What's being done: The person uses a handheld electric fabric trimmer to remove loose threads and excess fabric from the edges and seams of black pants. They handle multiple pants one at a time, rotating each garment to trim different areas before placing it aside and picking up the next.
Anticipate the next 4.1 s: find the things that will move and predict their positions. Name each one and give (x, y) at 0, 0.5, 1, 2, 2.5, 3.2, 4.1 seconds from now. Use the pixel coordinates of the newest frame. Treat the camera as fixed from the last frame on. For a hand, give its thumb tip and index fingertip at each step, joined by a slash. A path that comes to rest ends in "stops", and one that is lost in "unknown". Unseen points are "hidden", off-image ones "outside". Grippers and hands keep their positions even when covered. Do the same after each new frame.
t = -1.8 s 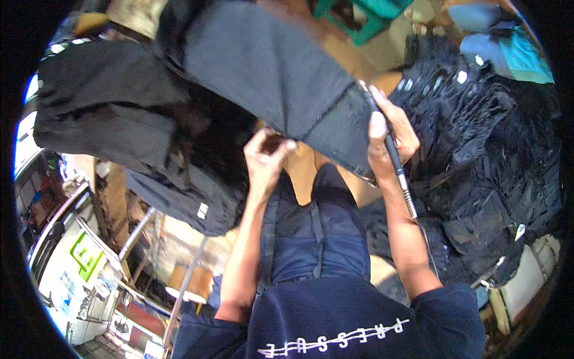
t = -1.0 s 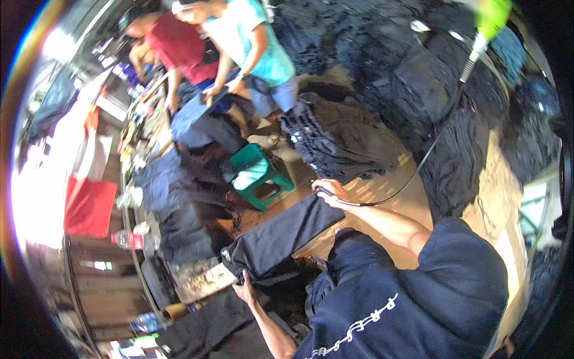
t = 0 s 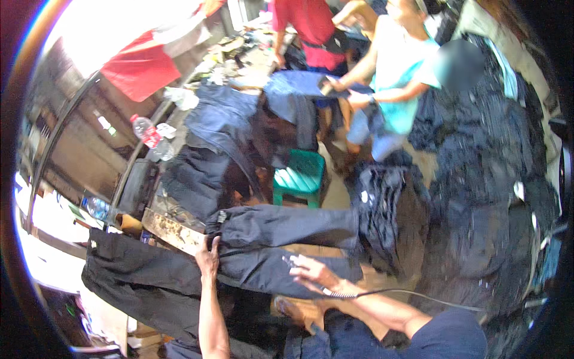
handheld electric trimmer with cable: (307, 276) (310, 271) (330, 255) (257, 277) (256, 277) (257, 275) (257, 271)
black pants: (278, 244) (264, 267) (269, 265) (247, 257) (246, 259) (249, 257) (249, 255)
left hand: (220, 238)/(212, 237) (250, 280)/(234, 273) (246, 260)/(233, 244) (246, 278)/(225, 265) stops
right hand: (298, 280)/(294, 271) (298, 272)/(298, 266) (320, 248)/(322, 239) (250, 275)/(243, 269) (248, 276)/(244, 270) (249, 274)/(246, 267) (251, 271)/(246, 263)

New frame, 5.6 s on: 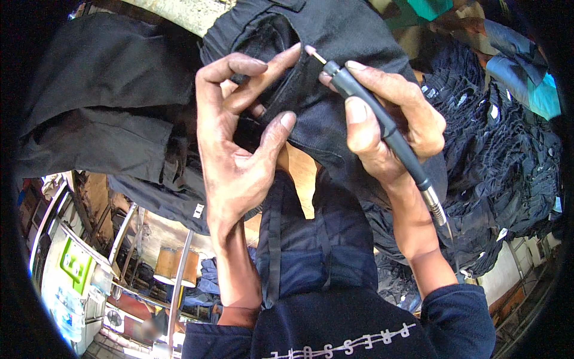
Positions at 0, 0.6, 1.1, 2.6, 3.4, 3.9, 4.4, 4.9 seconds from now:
handheld electric trimmer with cable: (380, 121) (441, 153) (409, 146) (412, 222) (416, 216) (421, 213) (417, 216) (415, 218)
black pants: (345, 49) (360, 98) (332, 76) (343, 121) (344, 127) (344, 128) (340, 122) (325, 113)
left hand: (292, 116)/(252, 70) (332, 113)/(283, 51) (250, 17)/(135, 13) (369, 183)/(342, 166) (371, 185)/(344, 161) (372, 186)/(343, 160) (358, 182)/(346, 179) (350, 170)/(338, 166)
right hand: (351, 96)/(356, 64) (422, 136)/(429, 119) (382, 140)/(410, 123) (399, 206)/(402, 197) (407, 201)/(411, 193) (414, 198)/(417, 186) (407, 202)/(411, 191) (405, 205)/(407, 194)

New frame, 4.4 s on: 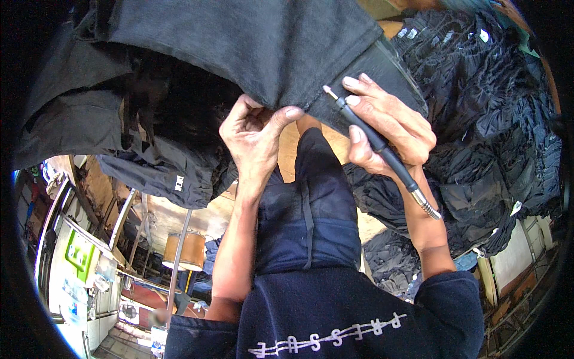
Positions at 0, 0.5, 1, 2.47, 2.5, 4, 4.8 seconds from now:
handheld electric trimmer with cable: (375, 141) (372, 143) (378, 137) (397, 115) (398, 115) (453, 121) (415, 152)
black pants: (251, 40) (246, 42) (251, 44) (250, 48) (250, 49) (208, 0) (313, 38)
left hand: (293, 109)/(274, 104) (290, 101)/(274, 98) (289, 102)/(274, 98) (280, 109)/(268, 116) (280, 109)/(268, 117) (196, 98)/(147, 75) outside
right hand: (356, 121)/(354, 100) (354, 125)/(346, 103) (360, 117)/(356, 96) (384, 99)/(388, 71) (385, 98)/(388, 71) (458, 86)/(437, 67) (416, 146)/(431, 140)

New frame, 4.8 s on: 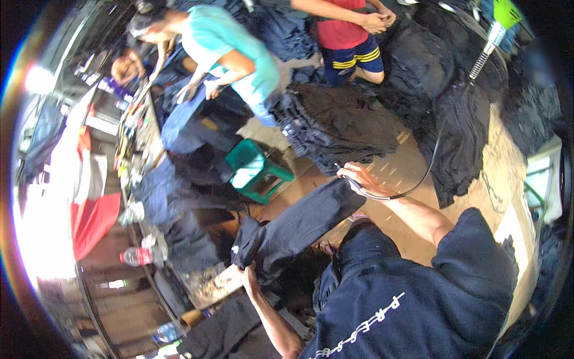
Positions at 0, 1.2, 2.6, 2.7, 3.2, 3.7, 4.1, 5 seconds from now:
handheld electric trimmer with cable: (352, 181) (311, 181) (331, 117) (329, 118) (344, 148) (377, 156) (355, 227) (299, 219)
black pants: (291, 229) (251, 348) (253, 333) stops
black pants with white tag: (339, 126) (339, 126) (339, 126) (339, 126) (336, 127) (346, 148) (348, 180) (302, 237)
left hand: (255, 259)/(245, 255) (289, 316)/(287, 319) (276, 243)/(268, 238) (279, 221)/(271, 215) (305, 131)/(281, 112) (314, 158)/(304, 144) (292, 204)/(293, 192) (265, 260)/(250, 258)
right hand: (350, 180)/(341, 175) (293, 192)/(292, 188) (310, 123)/(319, 109) (313, 124)/(318, 110) (321, 150)/(327, 133) (363, 159)/(361, 143) (347, 231)/(342, 221) (293, 233)/(285, 222)

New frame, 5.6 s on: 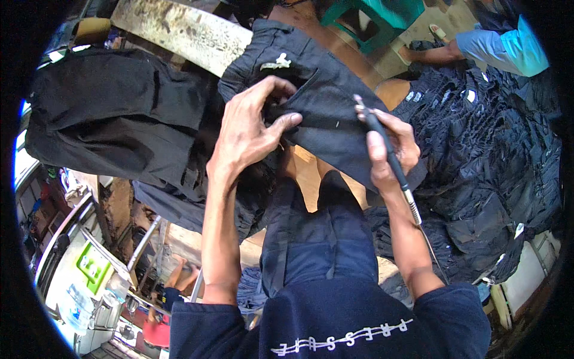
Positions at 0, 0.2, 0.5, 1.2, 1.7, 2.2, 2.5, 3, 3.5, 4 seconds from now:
handheld electric trimmer with cable: (386, 148) (338, 142) (333, 145) (334, 146) (337, 144) (340, 143) (342, 141) (348, 139) (354, 135) (357, 130)
black pants with white tag: (323, 103) (333, 91) (338, 93) (343, 92) (344, 90) (347, 93) (346, 92) (345, 95) (340, 96) (338, 93)
left hand: (294, 121)/(288, 82) (291, 116)/(282, 74) (291, 115)/(276, 73) (292, 115)/(272, 70) (292, 115)/(268, 70) (291, 115)/(269, 70) (290, 116)/(267, 70) (293, 114)/(267, 72) (294, 115)/(269, 75) (294, 117)/(274, 77)
right hand: (369, 133)/(376, 112) (323, 128)/(320, 107) (316, 130)/(313, 112) (317, 130)/(311, 114) (319, 130)/(317, 111) (323, 128)/(321, 109) (326, 128)/(323, 109) (333, 124)/(331, 104) (339, 119)/(337, 100) (339, 112)/(342, 95)

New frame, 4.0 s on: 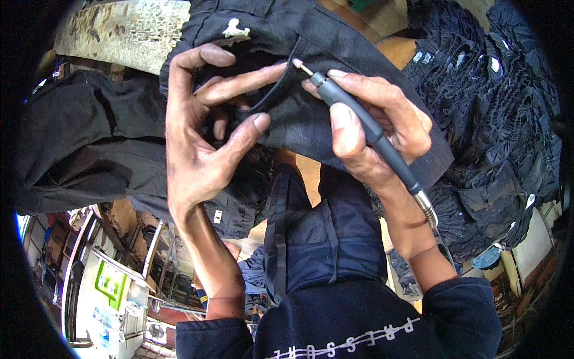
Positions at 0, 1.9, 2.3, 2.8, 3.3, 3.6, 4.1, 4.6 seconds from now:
handheld electric trimmer with cable: (370, 129) (332, 175) (341, 164) (348, 160) (435, 163) (406, 121) (375, 119) (337, 99)
black pants with white tag: (332, 63) (320, 88) (329, 76) (338, 79) (329, 94) (330, 90) (274, 72) (266, 84)
left hand: (266, 116)/(223, 60) (248, 109)/(210, 51) (251, 106)/(211, 47) (249, 101)/(208, 49) (263, 112)/(184, 71) (244, 79)/(214, 78) (248, 19)/outside (249, 13)/outside
right hand: (337, 100)/(340, 72) (299, 151)/(297, 122) (311, 139)/(307, 113) (318, 134)/(319, 108) (412, 122)/(432, 113) (365, 87)/(398, 73) (332, 80)/(333, 52) (304, 75)/(293, 52)

